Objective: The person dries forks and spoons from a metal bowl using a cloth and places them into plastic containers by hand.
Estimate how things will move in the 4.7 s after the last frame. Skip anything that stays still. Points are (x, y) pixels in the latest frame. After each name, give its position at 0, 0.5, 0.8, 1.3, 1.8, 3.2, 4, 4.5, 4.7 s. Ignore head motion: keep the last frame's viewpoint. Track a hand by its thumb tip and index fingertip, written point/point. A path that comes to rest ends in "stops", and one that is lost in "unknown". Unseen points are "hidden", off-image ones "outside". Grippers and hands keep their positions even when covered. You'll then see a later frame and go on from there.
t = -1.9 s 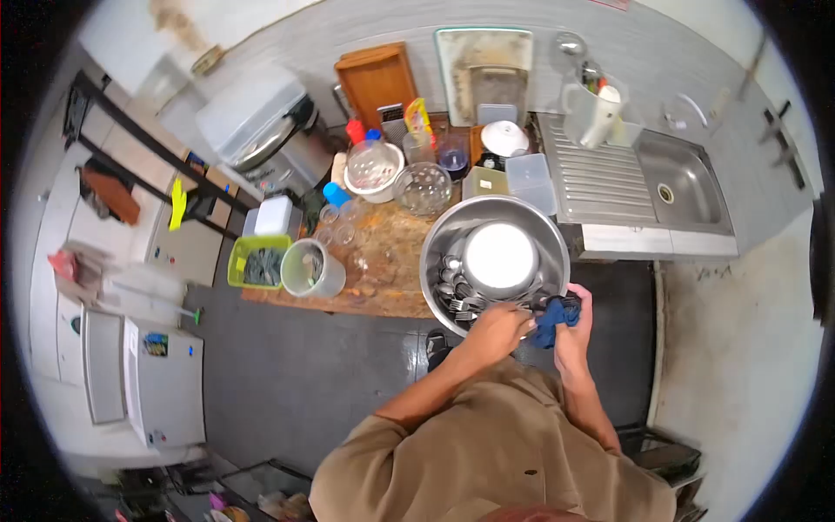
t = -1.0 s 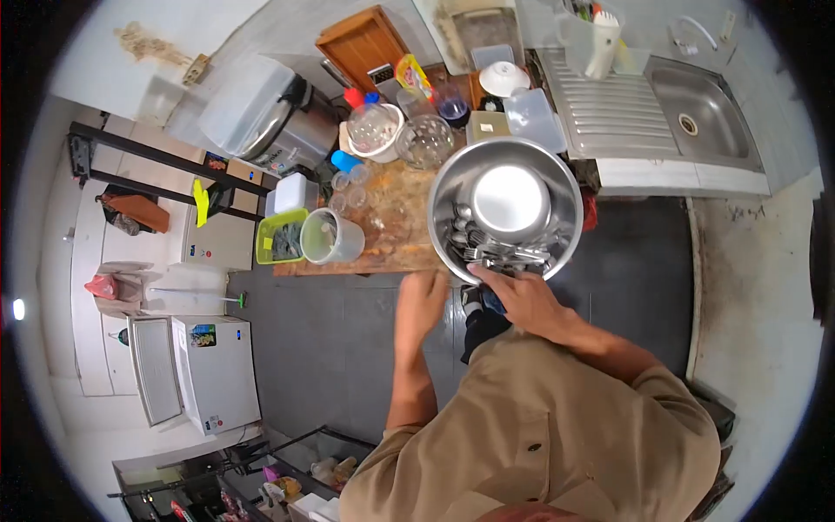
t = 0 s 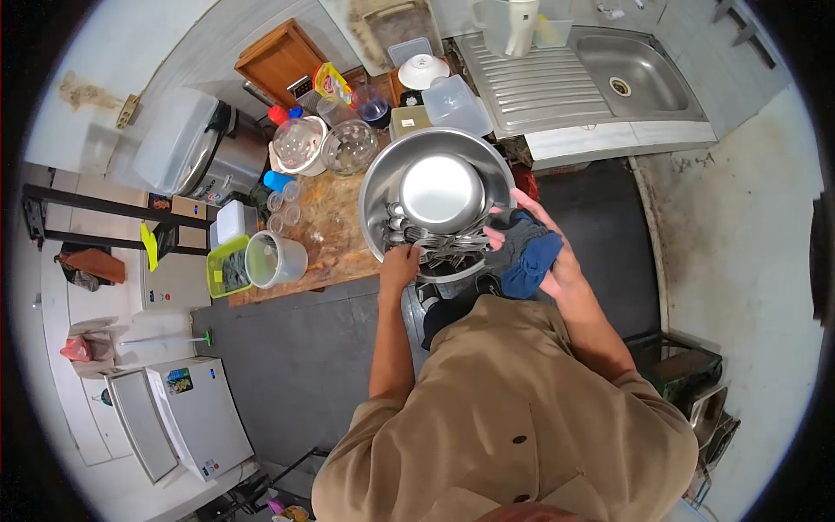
blue and grey cloth: (524, 253) (500, 263) (451, 255) (352, 249) (330, 259) (304, 275) (424, 209) (463, 257) (444, 257)
metal fork: (424, 248) (354, 253) (315, 255) (261, 260) hidden hidden hidden hidden hidden
metal fork: hidden hidden hidden hidden hidden (293, 260) (394, 229) (448, 258) (441, 295)
left hand: (418, 245)/(416, 260) (401, 250)/(391, 253) (347, 250)/(347, 253) (259, 261)/(262, 263) (270, 253)/(273, 253) (291, 276)/(296, 292) (386, 240)/(392, 252) (451, 264)/(451, 271) (427, 274)/(419, 279)
right hand: (545, 231)/(515, 192) (521, 234)/(485, 202) (459, 227)/(429, 204) (354, 215)/(337, 205) (331, 229)/(318, 218) (287, 270)/(293, 237) (419, 192)/(425, 164) (448, 245)/(442, 216) (432, 256)/(419, 223)

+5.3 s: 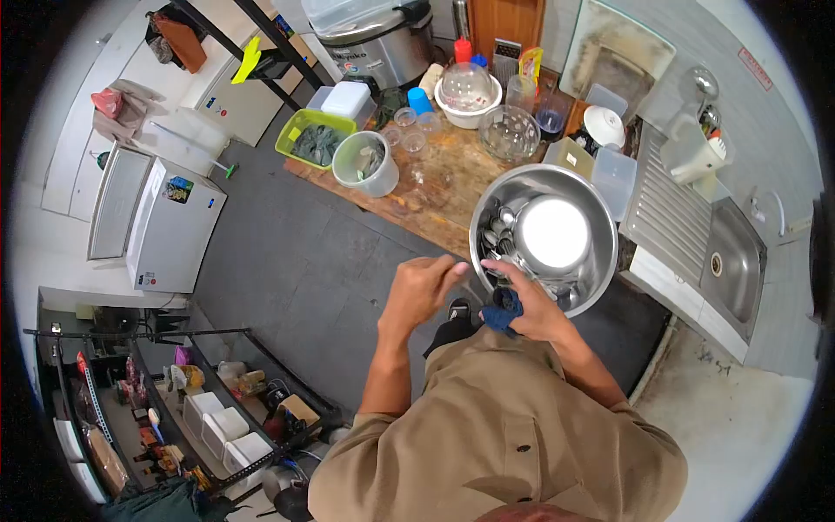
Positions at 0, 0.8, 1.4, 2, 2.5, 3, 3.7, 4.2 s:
blue and grey cloth: (502, 309) (541, 247) (642, 379) (660, 414) (611, 361) (424, 229) (496, 335) hidden
metal fork: (472, 291) (483, 238) hidden hidden hidden hidden hidden hidden
left hand: (464, 268)/(452, 275) (463, 222)/(452, 226) (505, 254)/(499, 249) (506, 259)/(498, 246) (429, 208)/(416, 198) (374, 165)/(368, 158) (368, 162)/(368, 159) (356, 149)/(355, 144)
right hand: (490, 312)/(491, 257) (531, 260)/(527, 192) (614, 465)/(629, 408) (672, 482)/(655, 441) (640, 437)/(649, 444) (429, 279)/(397, 282) (479, 335)/(487, 322) (478, 337)/(491, 326)

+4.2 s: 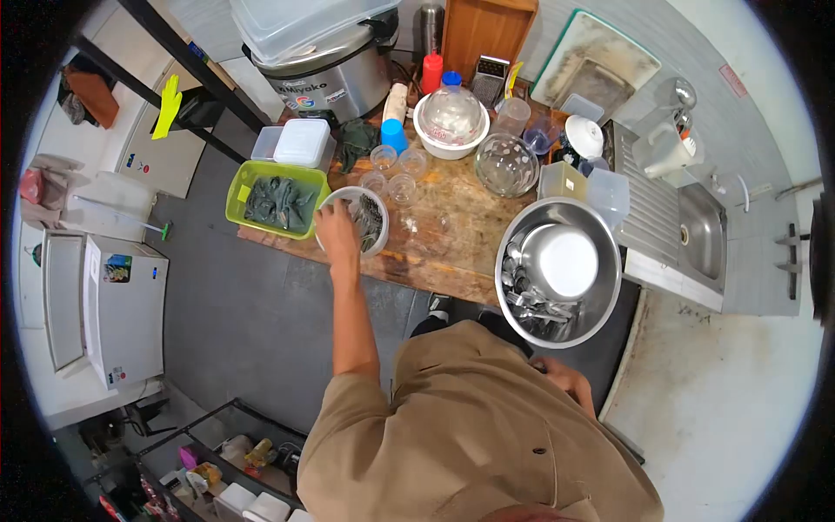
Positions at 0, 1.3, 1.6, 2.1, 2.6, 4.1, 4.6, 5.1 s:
blue and grey cloth: hidden (614, 326) (636, 302) (635, 324) (649, 314) (613, 346) (606, 340) (604, 341)
metal fork: hidden (603, 326) (618, 331) (631, 320) (625, 323) (607, 342) (591, 326) (526, 301)
left hand: (343, 214)/(340, 207) (607, 336)/(603, 336) (614, 341)/(603, 346) (624, 328)/(612, 337) (623, 333)/(611, 342) (617, 341)/(602, 343) (581, 300)/(564, 313) (519, 288)/(506, 292)
right hand: (528, 381)/(529, 364) (615, 322)/(627, 301) (647, 288)/(643, 282) (634, 326)/(629, 306) (650, 303)/(646, 297) (611, 356)/(606, 343) (605, 348)/(608, 323) (605, 353)/(607, 328)

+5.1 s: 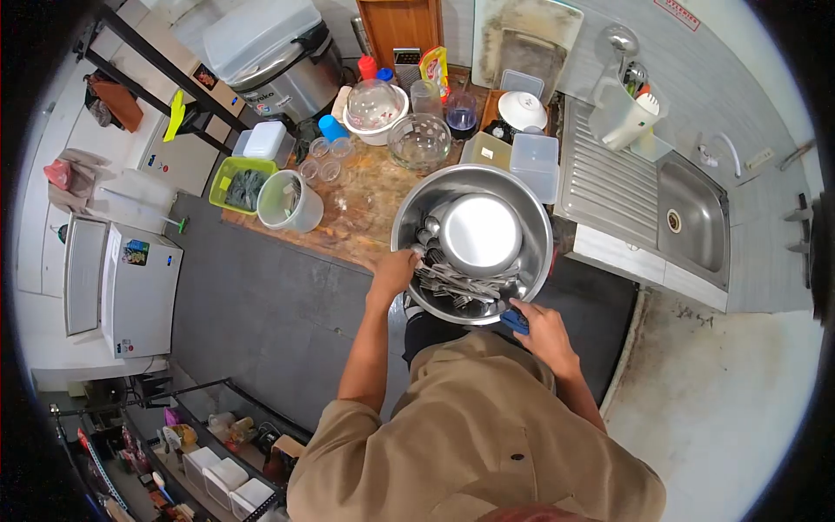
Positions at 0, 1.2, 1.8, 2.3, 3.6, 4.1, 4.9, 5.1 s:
blue and grey cloth: (514, 318) (432, 290) (398, 288) (395, 287) (407, 262) (408, 250) (413, 198) (370, 189)
metal fork: hidden hidden hidden hidden hidden (278, 215) (304, 274) (264, 280)
left hand: (418, 254)/(410, 260) (327, 207)/(322, 209) (291, 196)/(294, 193) (289, 191)/(291, 187) (295, 167)/(300, 143) (290, 259)/(301, 186) (267, 321)/(344, 321) (302, 303)/(355, 264)
right hand: (517, 334)/(515, 302) (438, 297)/(428, 269) (399, 298)/(396, 268) (396, 301)/(391, 268) (395, 271)/(417, 247) (396, 312)/(418, 296) (402, 193)/(430, 202) (378, 120)/(415, 143)

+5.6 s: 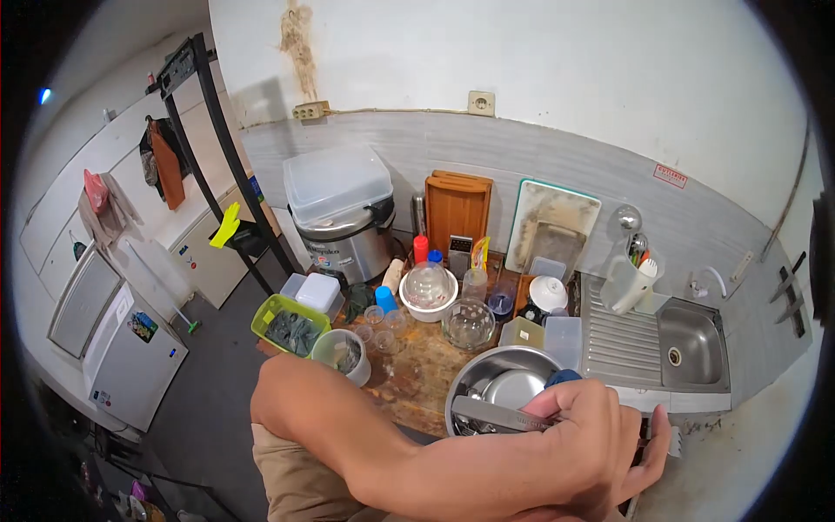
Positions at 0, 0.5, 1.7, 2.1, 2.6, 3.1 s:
blue and grey cloth: (562, 378) hidden (583, 413) (553, 413) (580, 399) (570, 424)
metal fork: (541, 424) (553, 426) hidden (563, 405) (553, 422) (568, 429)
left hand: (547, 449)/(585, 437) (544, 455)/(581, 447) (568, 402)/(585, 376) (536, 425)/(540, 415) (548, 437)/(551, 434) (556, 441)/(557, 455)
right hand: (593, 366)/(572, 364) (599, 407)/(572, 400) (605, 404)/(587, 397) (547, 423)/(562, 404) (578, 403)/(591, 389) (566, 428)/(564, 416)

